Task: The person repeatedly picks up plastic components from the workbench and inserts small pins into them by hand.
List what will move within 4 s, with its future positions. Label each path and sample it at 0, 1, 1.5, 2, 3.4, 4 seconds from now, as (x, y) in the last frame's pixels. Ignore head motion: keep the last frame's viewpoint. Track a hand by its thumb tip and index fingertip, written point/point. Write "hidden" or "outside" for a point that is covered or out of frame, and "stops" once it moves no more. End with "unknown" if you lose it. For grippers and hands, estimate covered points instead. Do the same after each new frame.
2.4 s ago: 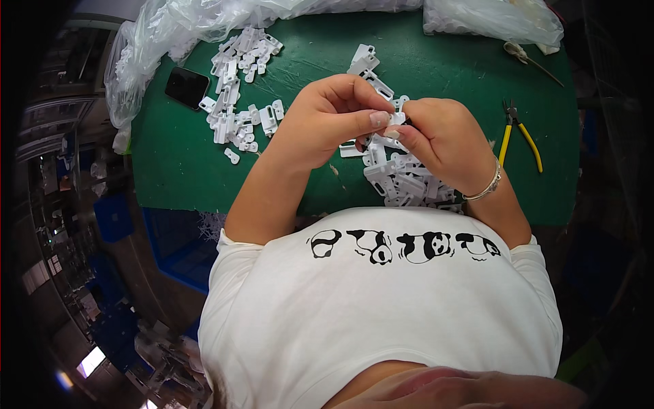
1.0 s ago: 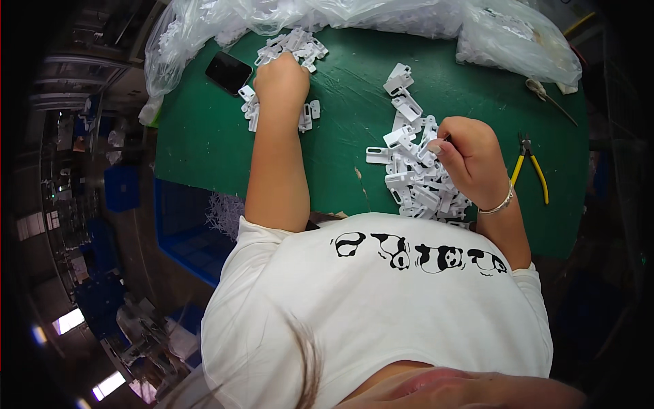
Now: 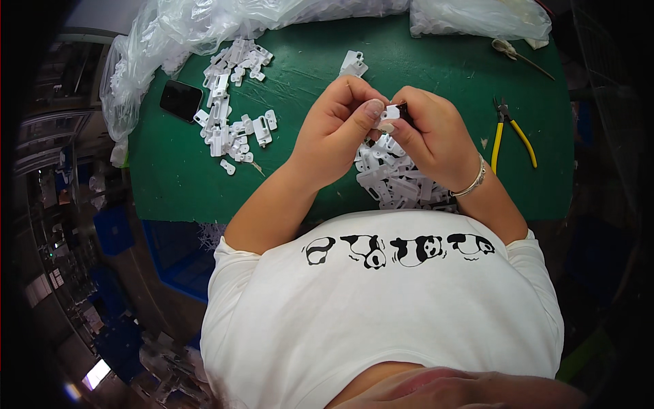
small black hand tool: (404, 109) (403, 114) (426, 113) (427, 107) (416, 107) (418, 108)
left hand: (374, 104)/(379, 102) (374, 115)/(376, 107) (388, 118)/(389, 112) (268, 70)/(250, 74) (330, 63)/(337, 59) (348, 85)/(359, 79)
right hand: (382, 125)/(400, 119) (384, 127)/(396, 128) (400, 124)/(412, 127) (406, 110)/(417, 122) (395, 113)/(413, 120) (395, 114)/(412, 121)

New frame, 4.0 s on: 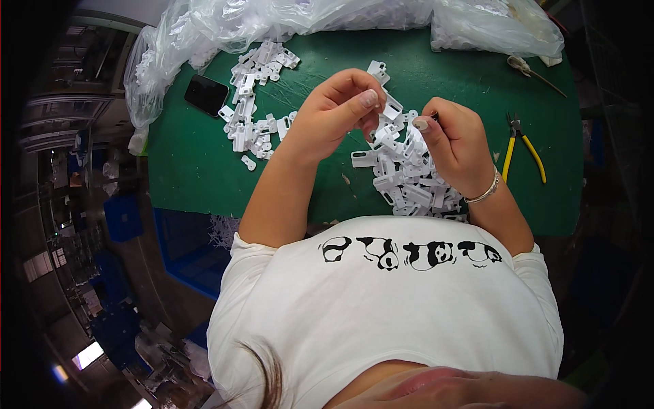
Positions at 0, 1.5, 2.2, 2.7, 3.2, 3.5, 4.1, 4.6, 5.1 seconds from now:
small black hand tool: (434, 118) (421, 125) (459, 116) (444, 112) (442, 109) (438, 109) (431, 115) (429, 120) (462, 115)
small white plastic tab: (294, 121) (294, 121) (294, 121) (294, 120) (343, 86) (410, 101) (418, 115) (419, 115) hidden
left hand: (370, 92)/(380, 87) (392, 129)/(394, 118) (419, 161)/(425, 144) (289, 122)/(280, 110) (327, 78)/(331, 69) (387, 90)/(394, 90) (399, 102)/(402, 117) (406, 105)/(404, 121) (421, 150)/(421, 127)
right hand: (412, 122)/(428, 130) (402, 139)/(409, 141) (436, 116)/(441, 126) (424, 113)/(433, 126) (418, 114)/(434, 121) (412, 119)/(431, 115) (411, 125)/(420, 121) (414, 126)/(414, 126) (440, 113)/(442, 122)

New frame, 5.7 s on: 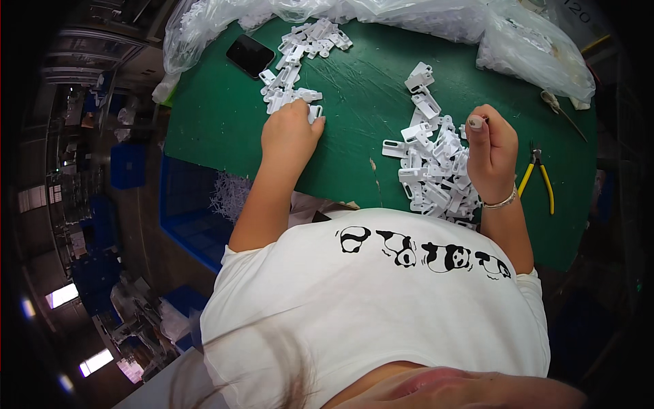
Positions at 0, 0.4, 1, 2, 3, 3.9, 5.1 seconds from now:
small black hand tool: (485, 120) (484, 121) (466, 117) (475, 121) (502, 121) (500, 113) (476, 108)
white slotted plastic bracket: (314, 115) (373, 98) (466, 109) (439, 90) (453, 109) hidden hidden
small white plastic tab: (310, 95) (310, 95) (310, 95) (310, 95) (310, 95) (311, 95) (423, 79)
left hand: (320, 119)/(304, 113) (359, 98)/(367, 94) (434, 100)/(450, 109) (418, 81)/(428, 87) (434, 100)/(444, 97) (307, 97)/(307, 83) (423, 88)/(430, 79)
right hand: (468, 115)/(469, 128) (464, 118)/(471, 128) (438, 142)/(457, 125) (444, 126)/(469, 132) (483, 107)/(482, 110) (467, 102)/(481, 102) (451, 113)/(466, 112)

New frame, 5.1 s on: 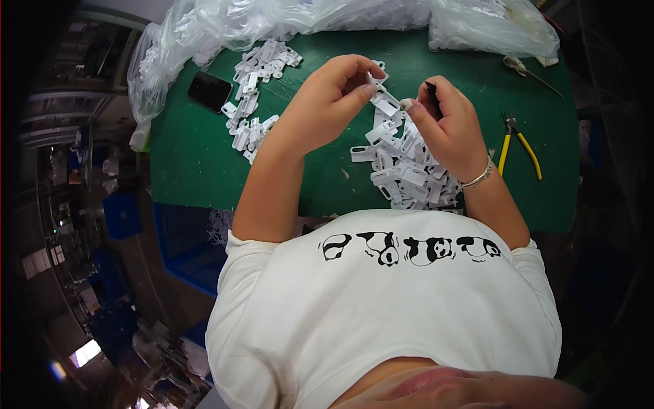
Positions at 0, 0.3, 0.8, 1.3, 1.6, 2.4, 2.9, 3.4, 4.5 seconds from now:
small black hand tool: (432, 95) (422, 102) (416, 110) (416, 110) (412, 115) (433, 107) (439, 105) (432, 106) hidden
small white plastic tab: (372, 80) (397, 96) (405, 107) (403, 106) (400, 104) hidden hidden hidden hidden
white slotted plastic bracket: hidden hidden hidden hidden hidden hidden (253, 126) (304, 88) (398, 110)
left hand: (374, 88)/(380, 77) (381, 84)/(387, 93) (388, 96)/(391, 106) (389, 96)/(390, 106) (386, 93)/(388, 101) (255, 131)/(248, 115) (253, 136)/(249, 123) (297, 94)/(304, 88) (391, 113)/(390, 111)
right hand: (407, 107)/(424, 101) (403, 112)/(418, 105) (403, 119)/(415, 117) (402, 115)/(419, 120) (401, 122)/(417, 125) (416, 106)/(425, 118) (422, 103)/(429, 116) (413, 109)/(427, 114) (386, 145)/(406, 137)

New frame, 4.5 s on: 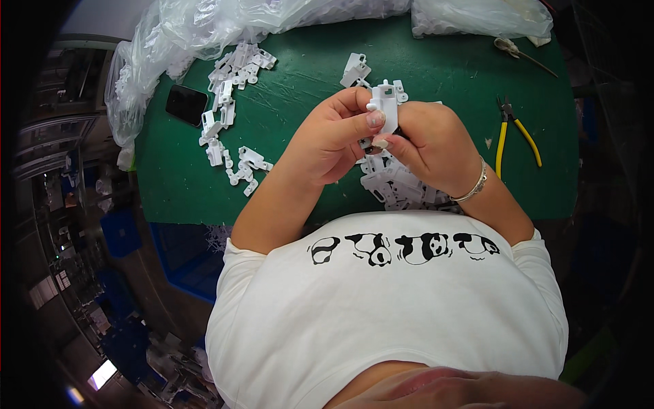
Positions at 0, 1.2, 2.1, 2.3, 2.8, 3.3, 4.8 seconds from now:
small black hand tool: hidden (437, 110) (409, 107) (407, 111) (396, 136) (398, 136) (451, 117)
white slotted plastic bracket: (251, 157) (247, 158) (378, 106) (390, 107) (385, 115) (383, 116) (399, 143)
left hand: (376, 113)/(375, 111) (253, 161)/(239, 151) (366, 101)/(360, 82) (375, 107)/(370, 89) (373, 115)/(368, 99) (371, 118)/(360, 103) (392, 131)/(397, 98)
right hand: (373, 150)/(395, 137) (399, 114)/(428, 117) (378, 142)/(401, 114) (378, 145)/(401, 119) (368, 165)/(395, 141) (368, 166)/(396, 137) (400, 125)/(438, 125)

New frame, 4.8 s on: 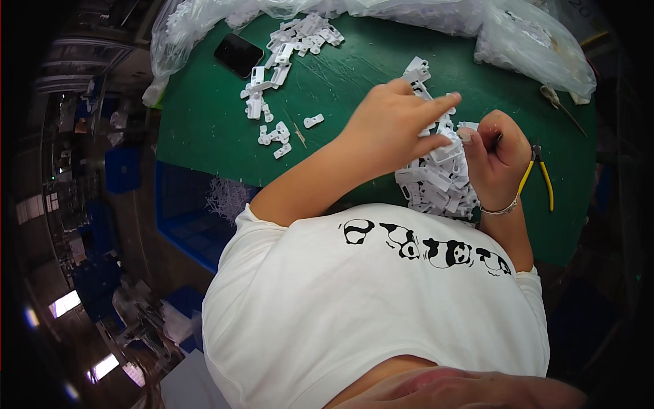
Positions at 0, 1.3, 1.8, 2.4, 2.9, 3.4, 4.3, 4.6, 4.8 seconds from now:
small black hand tool: (496, 137) (476, 118) (461, 121) (452, 135) (480, 132) (488, 130) (475, 119) (463, 122) (460, 123)
small white plastic tab: (314, 121) (436, 99) (445, 121) (446, 134) hidden hidden hidden hidden hidden
small white plastic tab: hidden hidden hidden hidden hidden hidden (430, 94) (446, 116) (449, 122)
left hand: (438, 135)/(452, 107) (421, 94)/(433, 87) (431, 119)/(432, 110) (432, 131)/(434, 119) (433, 115)/(431, 110) (283, 118)/(271, 105) (417, 74)/(426, 102) (433, 97)/(425, 131) (436, 108)/(434, 140)
right hand: (452, 130)/(482, 141) (444, 124)/(466, 122) (438, 132)/(456, 127) (435, 143)/(449, 148) (461, 130)/(466, 137) (471, 124)/(473, 135) (444, 126)/(465, 127) (438, 129)/(456, 127) (438, 131)/(450, 127)

